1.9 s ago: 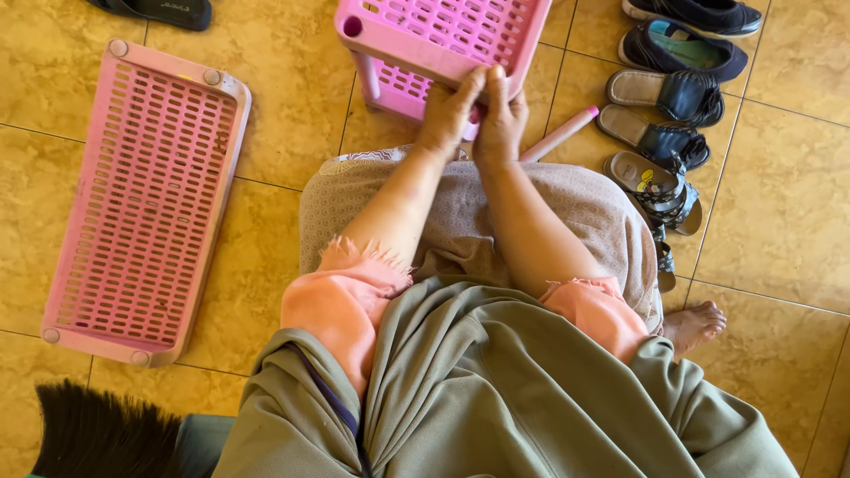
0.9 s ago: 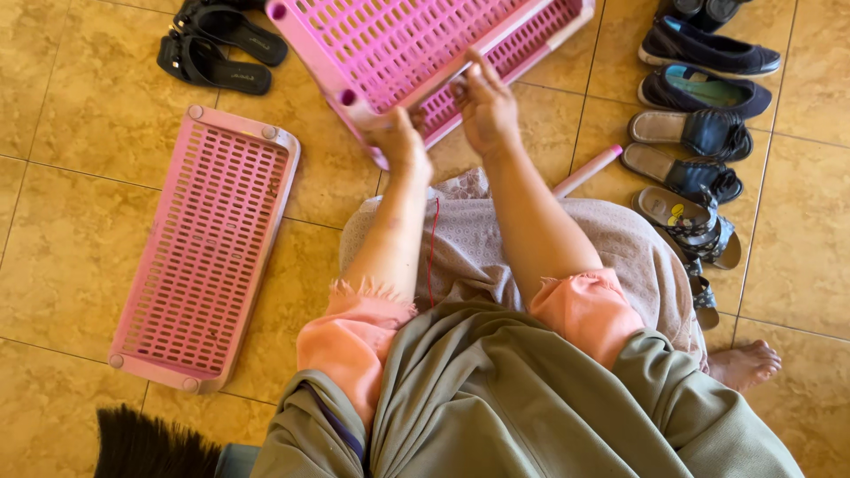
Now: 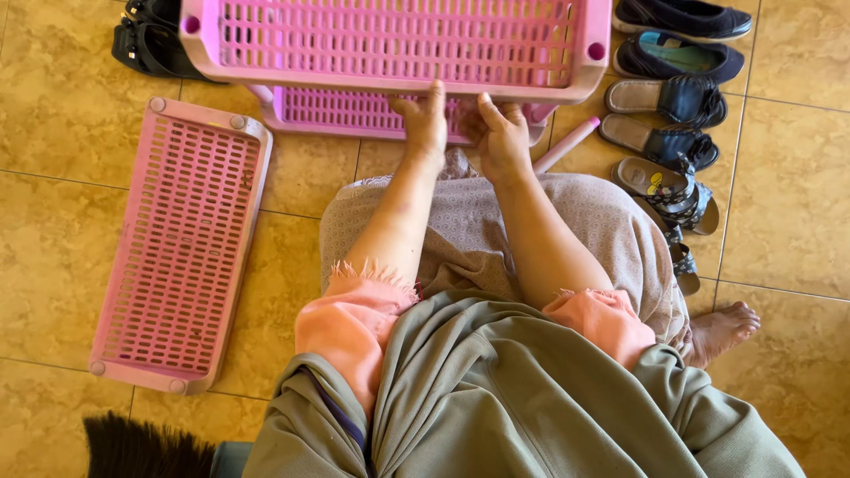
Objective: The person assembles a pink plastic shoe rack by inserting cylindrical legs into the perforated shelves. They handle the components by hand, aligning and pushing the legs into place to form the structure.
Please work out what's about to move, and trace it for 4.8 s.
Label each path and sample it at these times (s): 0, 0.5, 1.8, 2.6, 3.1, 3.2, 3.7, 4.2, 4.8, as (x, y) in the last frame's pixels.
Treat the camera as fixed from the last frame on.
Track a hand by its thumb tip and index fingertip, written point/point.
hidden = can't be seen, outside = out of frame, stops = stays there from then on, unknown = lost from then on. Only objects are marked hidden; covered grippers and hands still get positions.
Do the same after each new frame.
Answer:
pink plastic shoe rack frame: (396, 40) (358, 51) (330, 52) (309, 53) (310, 64) (319, 69) (350, 58) (351, 37) (341, 39)
pink plastic tube leg: (566, 146) (566, 146) (566, 146) (566, 146) (566, 146) (566, 146) (566, 146) (556, 141) (622, 73)
left hand: (439, 80)/(391, 97) (413, 93)/(403, 90) (469, 119)/(471, 111) (563, 98)/(533, 19) (561, 105)/(537, 29) (563, 102)/(541, 31) (501, 143)/(506, 103) (496, 146)/(515, 93) (507, 132)/(512, 80)
right hand: (487, 101)/(487, 91) (538, 109)/(566, 113) (496, 99)/(486, 93) (527, 38)/(541, 8) (531, 46)/(541, 25) (531, 38)/(539, 22) (522, 118)/(528, 124) (501, 168)/(513, 166) (569, 68)/(589, 67)

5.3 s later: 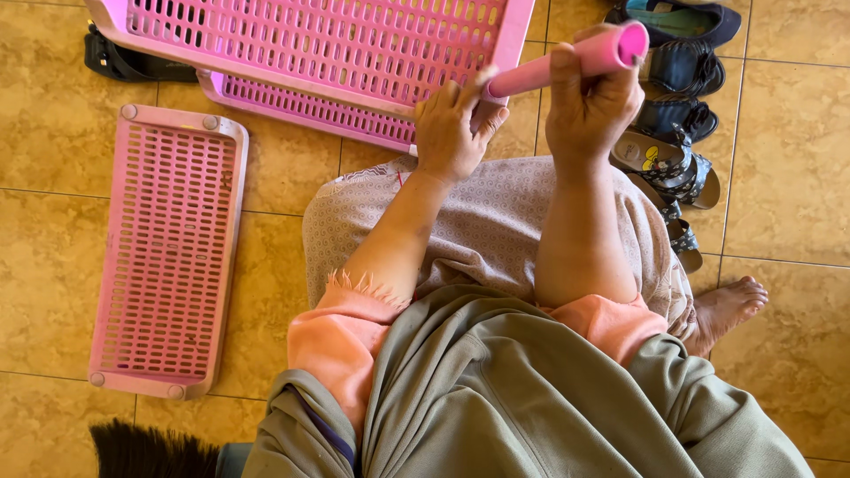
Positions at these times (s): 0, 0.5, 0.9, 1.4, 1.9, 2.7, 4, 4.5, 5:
pink plastic shoe rack frame: (316, 42) (320, 42) (331, 42) (329, 41) (325, 43) (311, 48) (313, 61) (308, 56) outside
pink plastic tube leg: (564, 64) (553, 41) (545, 36) (542, 41) (523, 53) (527, 50) (519, 39) (502, 19) (502, 19)
left hand: (506, 111)/(491, 65) (515, 102)/(507, 71) (512, 107)/(499, 67) (512, 103)/(500, 69) (516, 125)/(492, 63) (516, 129)/(495, 83) (504, 115)/(489, 75) (501, 94)/(476, 45) (508, 83)/(482, 32)
right hand: (562, 50)/(584, 41) (533, 46)/(548, 40) (504, 72)/(519, 59) (498, 79)/(515, 62) (491, 79)/(508, 38) (492, 87)/(501, 80) (485, 30)/(497, 54) (558, 45)/(564, 39) (518, 130)/(542, 112)

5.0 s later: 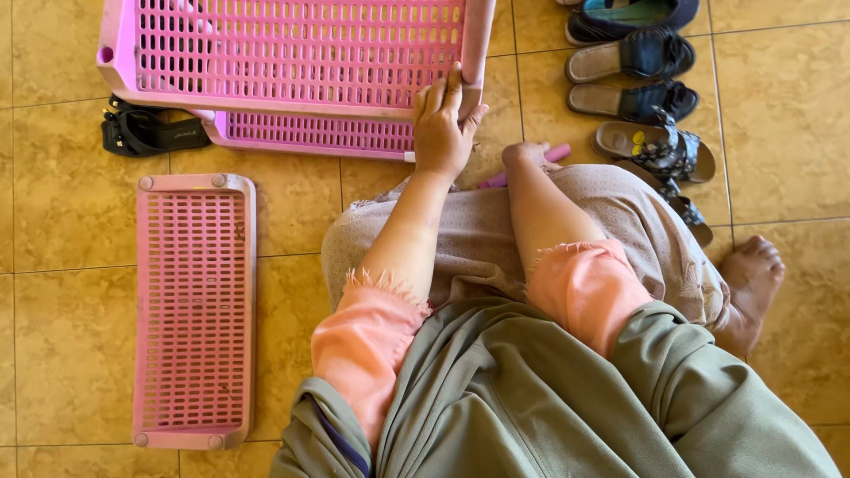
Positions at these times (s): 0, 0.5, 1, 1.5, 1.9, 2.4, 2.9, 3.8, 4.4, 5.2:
pink plastic shoe rack frame: (299, 50) (312, 43) (295, 48) (398, 45) (385, 51) (343, 69) (343, 69) (326, 83) (322, 95) (323, 93)
pink plastic tube leg: (477, 37) (477, 37) (477, 37) (452, 57) (339, 65) (275, 102) stops
pink plastic tube leg: (527, 166) (505, 143) (538, 71) (552, 55) (510, 62) (446, 52) (402, 42) (410, 39) (409, 47) (409, 49)
pink plastic tube leg: hidden (494, 168) (520, 119) (536, 100) (515, 96) (503, 112) (495, 110) (467, 146) (472, 131) (519, 46)
left hand: (486, 107)/(454, 65) (486, 107)/(459, 64) (487, 101)/(453, 71) (453, 117)/(444, 100) (378, 119)/(352, 104) (454, 82)/(430, 56) (416, 44)/(388, 34) (424, 49)/(398, 49) (421, 53)/(406, 58) (421, 57)/(413, 60)
right hand: (507, 147)/(528, 127) (493, 149)/(525, 108) (517, 81)/(537, 70) (538, 61)/(554, 46) (504, 51)/(515, 42) (484, 58)/(497, 26) (476, 77)/(474, 50) (450, 89)/(446, 105) (467, 96)/(462, 84) (456, 84)/(455, 88)

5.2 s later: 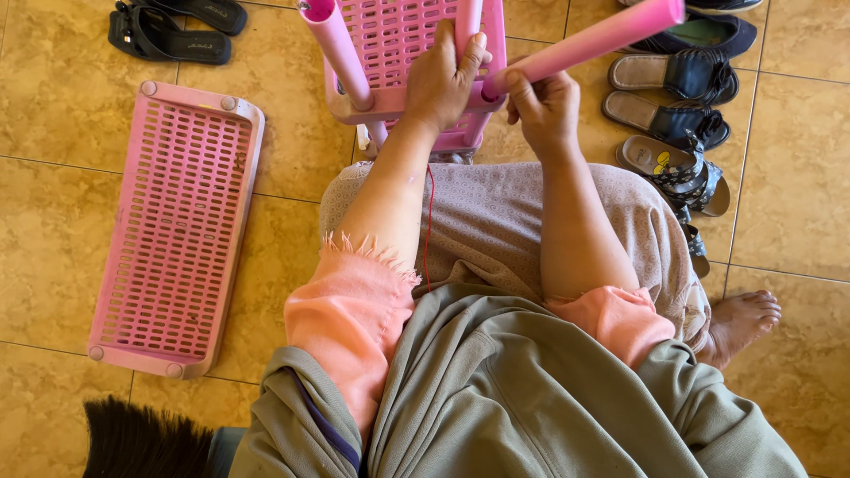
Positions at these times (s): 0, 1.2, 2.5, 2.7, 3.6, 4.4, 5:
pink plastic shoe rack frame: (409, 53) (423, 49) (425, 35) (415, 30) outside outside outside
pink plastic tube leg: (339, 53) (339, 53) (339, 53) (339, 53) outside (600, 37) outside
pink plastic tube leg: (467, 24) (447, 16) (427, 18) (431, 17) (454, 6) (453, 33) (471, 48)
pink plastic tube leg: (584, 46) (528, 47) (517, 25) (505, 33) outside outside hidden
left hand: (480, 36)/(468, 37) (468, 24)/(455, 35) (465, 58)/(446, 51) (470, 81)/(457, 67) (459, 68)/(445, 47) (458, 98)/(441, 78) (463, 106)/(451, 93)
right hand: (510, 73)/(506, 76) (481, 76)/(494, 86) (472, 41)/(488, 59) (470, 75)/(491, 63) (462, 91)/(491, 57) (507, 108)/(500, 84) (496, 30)/(479, 40)

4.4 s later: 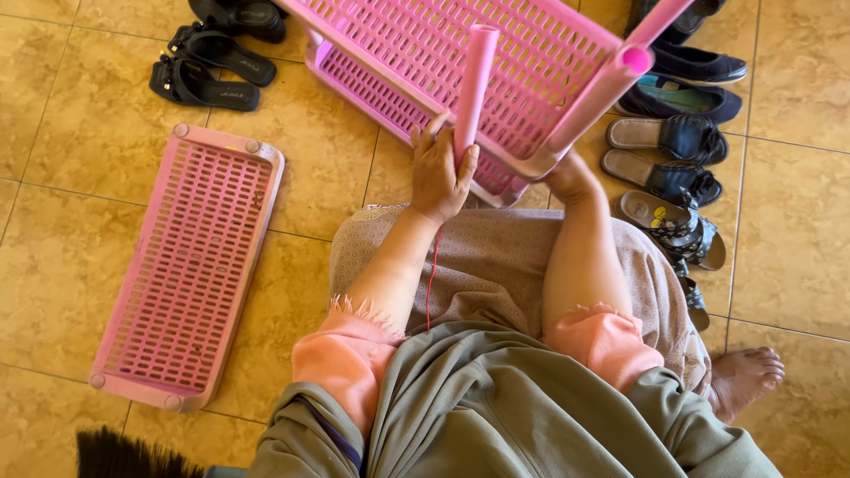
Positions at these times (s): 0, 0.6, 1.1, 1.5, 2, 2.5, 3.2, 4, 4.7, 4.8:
pink plastic shoe rack frame: (471, 66) (464, 43) (442, 66) (475, 70) (428, 69) (465, 83) (475, 117) (476, 122) (478, 122) (481, 116)
pink plastic tube leg: (596, 101) (657, 55) (654, 44) hidden hidden hidden hidden hidden hidden hidden
pink plastic tube leg: (473, 93) (488, 106) (474, 101) (463, 103) (470, 89) (477, 99) (526, 108) (541, 121) (565, 128) (565, 127)
left hand: (474, 146)/(460, 129) (478, 153)/(468, 142) (459, 144)/(443, 126) (450, 147)/(428, 129) (459, 143)/(442, 124) (469, 153)/(458, 138) (541, 129)/(533, 112) (540, 157)/(543, 135) (543, 192)/(545, 148) (542, 191)/(538, 153)
right hand: (517, 158)/(512, 138) (510, 93)/(495, 100) (522, 102)/(521, 109) (538, 90)/(561, 96) (492, 83)/(510, 61) (482, 128)/(520, 96) (563, 126)/(548, 123) (528, 145)/(542, 118) (547, 160)/(542, 155) (536, 162)/(544, 159)

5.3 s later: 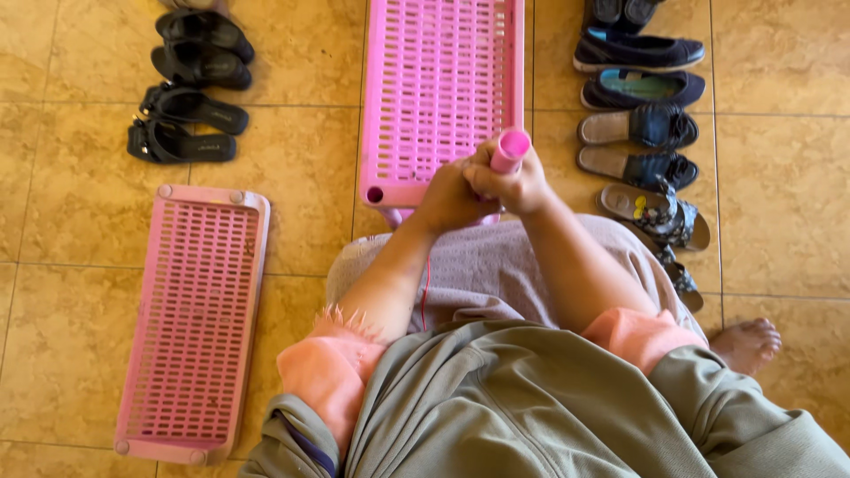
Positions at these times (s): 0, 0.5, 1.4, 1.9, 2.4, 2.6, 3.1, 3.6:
pink plastic shoe rack frame: (442, 96) (439, 86) (446, 94) (445, 116) (455, 114) (461, 107) (470, 108) (460, 101)
pink plastic tube leg: (505, 159) (503, 155) (504, 142) (501, 142) (525, 118) (534, 114) (546, 116) (529, 103)
pink plastic tube leg: hidden hidden hidden hidden hidden hidden (518, 214) (486, 201)
left hand: (501, 203)/(494, 173) (500, 194)/(496, 162) (503, 186)/(495, 141) (499, 184)/(492, 148) (533, 155)/(526, 122) (539, 153)/(537, 124) (547, 155)/(539, 123) (467, 172)/(472, 140)
right hand: (470, 176)/(481, 182) (469, 160)/(479, 171) (470, 168)/(486, 167) (470, 159)/(485, 160) (588, 117)/(573, 114) (583, 178)/(578, 189) (530, 181)/(540, 191) (491, 212)/(480, 191)

